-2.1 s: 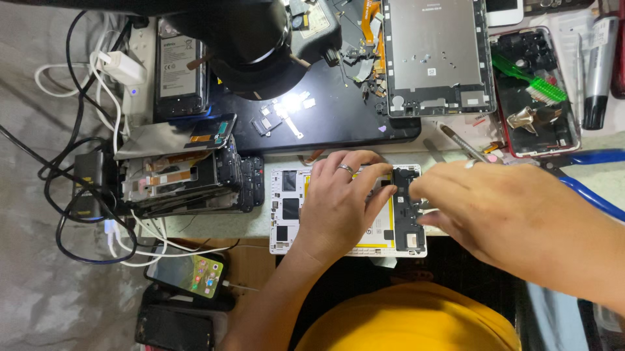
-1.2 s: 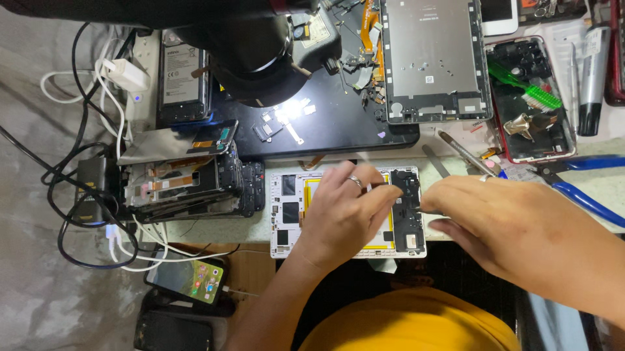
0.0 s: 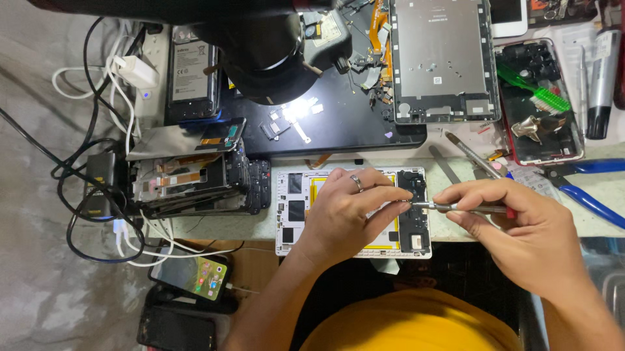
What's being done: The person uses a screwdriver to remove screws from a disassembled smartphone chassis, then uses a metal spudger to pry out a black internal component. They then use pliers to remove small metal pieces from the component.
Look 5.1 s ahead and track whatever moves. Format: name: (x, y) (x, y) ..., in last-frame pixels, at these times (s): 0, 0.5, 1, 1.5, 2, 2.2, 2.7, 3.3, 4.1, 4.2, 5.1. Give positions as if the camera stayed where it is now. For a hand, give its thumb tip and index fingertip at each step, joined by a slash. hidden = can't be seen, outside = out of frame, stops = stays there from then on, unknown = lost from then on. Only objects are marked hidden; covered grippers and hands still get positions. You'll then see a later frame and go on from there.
silver precision screwdriver: (459, 208) (460, 199) (446, 202) hidden hidden hidden hidden (458, 196) (462, 203) (467, 200) (444, 194)
left hand: (405, 209)/(405, 200) (397, 200)/(397, 185) (399, 200)/(399, 184) (398, 201)/(396, 185) (399, 201)/(397, 186) (398, 201)/(397, 185) (398, 200)/(397, 183) (399, 205)/(397, 188) (399, 200)/(400, 196) (396, 196)/(399, 191) (403, 206)/(396, 185)
right hand: (459, 217)/(462, 212) (461, 207)/(464, 193) (457, 217)/(448, 197) (434, 199)/(403, 179) (433, 205)/(408, 184) (442, 205)/(421, 188) (447, 212)/(422, 193) (461, 207)/(457, 190) (460, 213)/(458, 209) (466, 210)/(467, 202) (465, 210)/(461, 193)

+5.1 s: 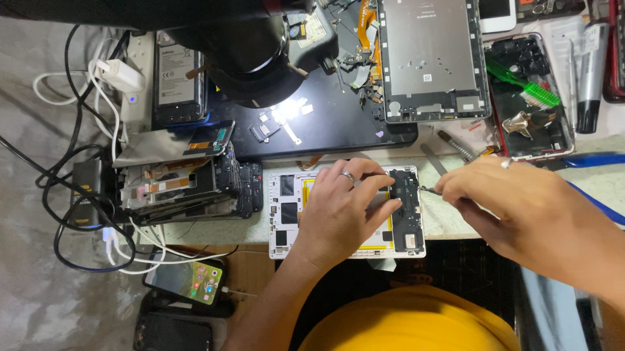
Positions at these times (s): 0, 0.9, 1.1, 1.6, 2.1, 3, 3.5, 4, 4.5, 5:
silver precision screwdriver: (436, 192) (429, 190) (427, 185) (429, 187) (430, 188) (435, 193) (463, 190) (461, 196) (459, 203) (465, 222)
right hand: (457, 207)/(453, 190) (447, 198)/(421, 182) (430, 198)/(426, 177) (438, 198)/(430, 179) (439, 203)/(440, 181) (453, 204)/(431, 185) (466, 202)/(464, 186) (464, 206)/(462, 201) (464, 210)/(468, 202) (467, 232)/(469, 219)

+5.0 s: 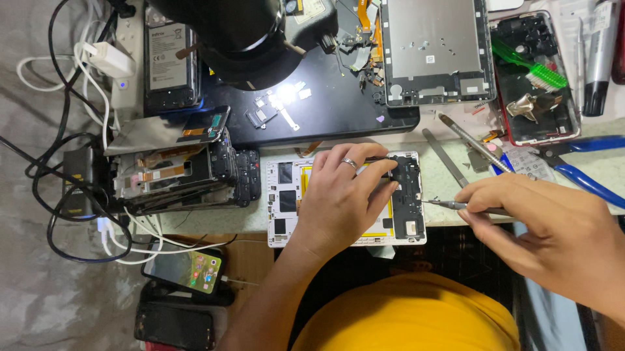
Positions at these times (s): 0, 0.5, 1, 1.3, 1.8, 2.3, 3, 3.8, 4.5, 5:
silver precision screwdriver: (471, 207) (461, 209) (429, 204) hidden hidden hidden (447, 200) (480, 194) (479, 183) (476, 184)
left hand: (394, 185)/(391, 166) (392, 183)/(392, 166) (389, 181)/(391, 165) (390, 183)/(392, 167) (390, 182)/(392, 166) (406, 205)/(403, 199) (416, 202)/(420, 193) (419, 196)/(425, 185) (409, 193)/(407, 184) (409, 193)/(407, 185)
right hand: (472, 217)/(475, 203) (462, 222)/(468, 211) (443, 222)/(435, 200) (454, 226)/(430, 203) (457, 226)/(432, 202) (472, 223)/(443, 197) (466, 213)/(460, 198) (475, 207)/(479, 202) (476, 188)/(485, 182) (476, 194)/(479, 181)

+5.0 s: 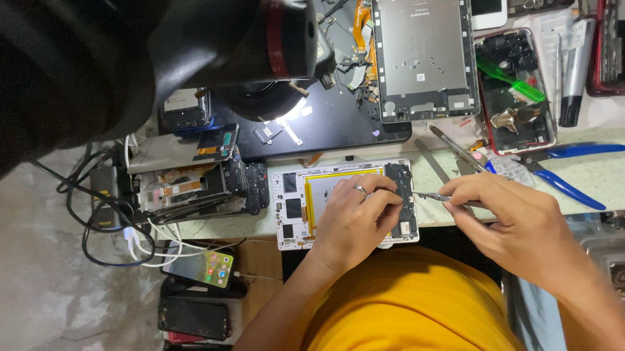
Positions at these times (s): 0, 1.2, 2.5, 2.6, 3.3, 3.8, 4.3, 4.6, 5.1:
silver precision screwdriver: (455, 200) (433, 198) (428, 191) (428, 191) (430, 195) (455, 199) (453, 201) (456, 201) (455, 214)
left hand: (397, 208)/(394, 202) (397, 209)/(394, 202) (398, 208)/(396, 202) (397, 208)/(395, 201) (396, 207)/(393, 201) (401, 205)/(397, 198) (398, 204)/(398, 197) (391, 196)/(393, 186) (396, 231)/(386, 189)
right hand: (455, 208)/(457, 198) (449, 216)/(447, 199) (429, 204)/(443, 191) (448, 207)/(420, 187) (447, 207)/(428, 186) (464, 209)/(459, 198) (456, 209)/(454, 208) (459, 209)/(460, 199) (458, 230)/(462, 216)

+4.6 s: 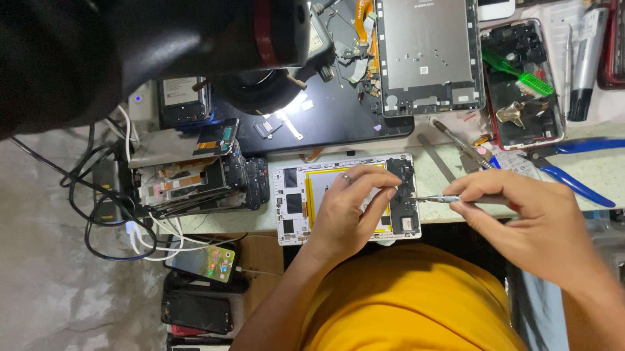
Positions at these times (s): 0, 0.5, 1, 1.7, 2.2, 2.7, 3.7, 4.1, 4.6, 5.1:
silver precision screwdriver: (461, 199) (459, 212) (453, 204) (412, 199) (409, 198) hidden hidden hidden (441, 201) (452, 206)
left hand: (394, 193)/(396, 183) (398, 228)/(389, 186) (400, 225)/(384, 182) (398, 226)/(380, 183) (396, 227)/(380, 185) (396, 232)/(380, 188) (396, 235)/(384, 189) (398, 234)/(381, 189) (384, 211)/(378, 197) (391, 209)/(391, 202)
right hand: (464, 207)/(465, 197) (462, 228)/(466, 214) (455, 217)/(461, 206) (426, 216)/(421, 198) (424, 215)/(420, 200) (409, 217)/(392, 206) (421, 212)/(394, 194) (427, 220)/(397, 198) (445, 212)/(439, 195) (456, 218)/(452, 213)

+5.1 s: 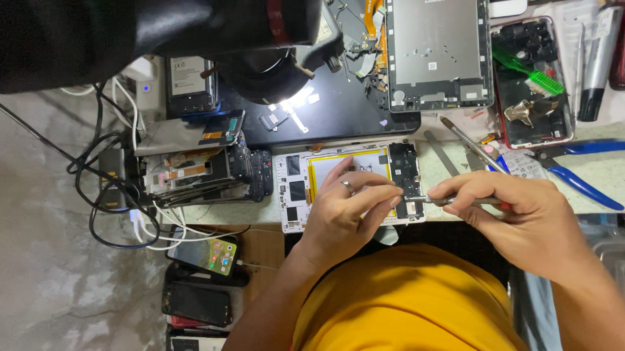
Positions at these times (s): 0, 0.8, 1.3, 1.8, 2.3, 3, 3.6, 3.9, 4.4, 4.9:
silver precision screwdriver: (457, 201) (450, 184) (451, 172) (445, 169) (438, 166) (432, 159) (427, 154) (431, 155) (437, 158) (444, 160)
left hand: (396, 202)/(396, 195) (385, 239)/(383, 202) stops
right hand: (461, 213)/(457, 207) (454, 194)/(457, 182) (454, 182)/(461, 173) (449, 183)/(456, 169) (450, 182)/(451, 166) (431, 162)/(418, 151) (431, 168)/(444, 155) (435, 170)/(424, 150) (442, 161)/(424, 146) (454, 175)/(452, 152)

